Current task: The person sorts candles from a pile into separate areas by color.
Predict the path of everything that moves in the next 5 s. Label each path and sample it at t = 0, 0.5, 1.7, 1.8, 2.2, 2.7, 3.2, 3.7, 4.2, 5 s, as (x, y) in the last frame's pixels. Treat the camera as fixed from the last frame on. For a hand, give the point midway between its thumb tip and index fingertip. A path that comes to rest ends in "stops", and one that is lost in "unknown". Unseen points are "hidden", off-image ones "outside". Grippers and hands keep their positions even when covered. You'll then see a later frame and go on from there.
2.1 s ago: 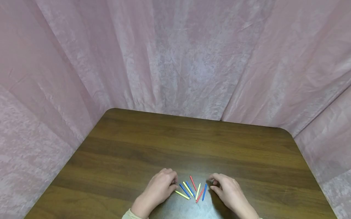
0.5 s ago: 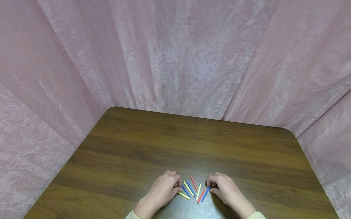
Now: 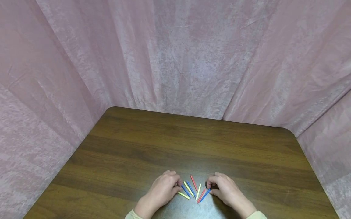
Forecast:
blue candle: (205, 195) (204, 196) (202, 196) (202, 195) (201, 191) (201, 180) (202, 170) (199, 166) (196, 164) (195, 165)
right hand: (208, 190) (208, 191) (207, 192) (207, 191) (207, 188) (206, 179) (207, 171) (205, 167) (202, 165) (200, 166)

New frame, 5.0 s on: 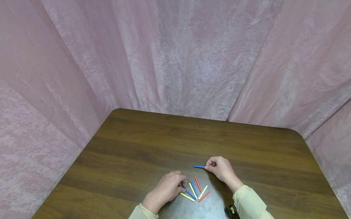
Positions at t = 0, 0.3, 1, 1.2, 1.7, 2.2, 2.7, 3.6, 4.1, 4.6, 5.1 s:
blue candle: (190, 194) (190, 194) (190, 194) (190, 194) (190, 194) (190, 194) (191, 194) (190, 190) (193, 186) (196, 181) (199, 175)
left hand: (183, 189) (183, 189) (182, 189) (182, 189) (182, 189) (182, 189) (182, 189) (181, 185) (183, 182) (187, 178) (189, 172)

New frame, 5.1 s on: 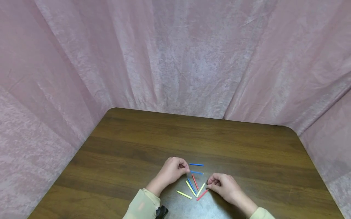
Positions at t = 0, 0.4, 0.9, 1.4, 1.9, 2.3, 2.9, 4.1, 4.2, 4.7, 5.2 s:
right hand: (206, 185) (205, 186) (202, 188) (197, 190) (193, 191) (192, 193) (192, 193) (193, 191) (193, 191) (195, 189) (199, 187)

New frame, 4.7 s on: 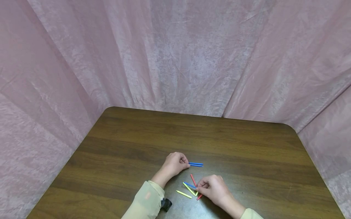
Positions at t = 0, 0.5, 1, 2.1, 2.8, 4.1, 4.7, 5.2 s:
blue candle: (190, 186) (194, 183) (197, 179) (201, 169) (200, 166) (197, 161) stops
left hand: (186, 165) (186, 167) (185, 169) (185, 179) (182, 189) (177, 190) stops
right hand: (194, 189) (199, 186) (203, 181) (206, 171) (205, 167) (202, 161) stops

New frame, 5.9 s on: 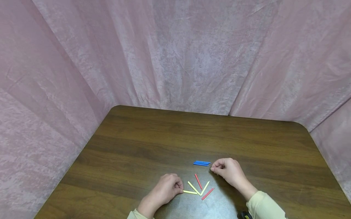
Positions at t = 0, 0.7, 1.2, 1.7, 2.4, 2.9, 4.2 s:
yellow candle: (190, 192) (190, 192) (190, 188) (189, 182) (187, 178) (186, 176) (182, 170)
left hand: (180, 191) (180, 190) (180, 186) (179, 180) (178, 176) (176, 174) (173, 168)
right hand: (210, 169) (210, 174) (209, 177) (208, 180) (207, 181) stops

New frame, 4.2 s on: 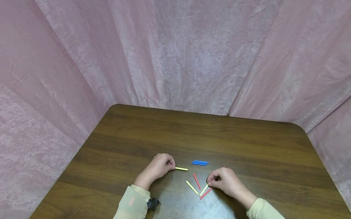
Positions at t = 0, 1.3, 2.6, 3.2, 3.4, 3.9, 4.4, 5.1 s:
yellow candle: (204, 190) (204, 190) (203, 189) (202, 187) (201, 184) (200, 180) (198, 177) (195, 174)
left hand: (172, 167) (171, 167) (174, 168) (178, 174) (179, 176) (181, 180) (184, 181) (185, 185)
right hand: (206, 183) (207, 184) (207, 185) (207, 184) (207, 182) (206, 178) (204, 176) (201, 174)

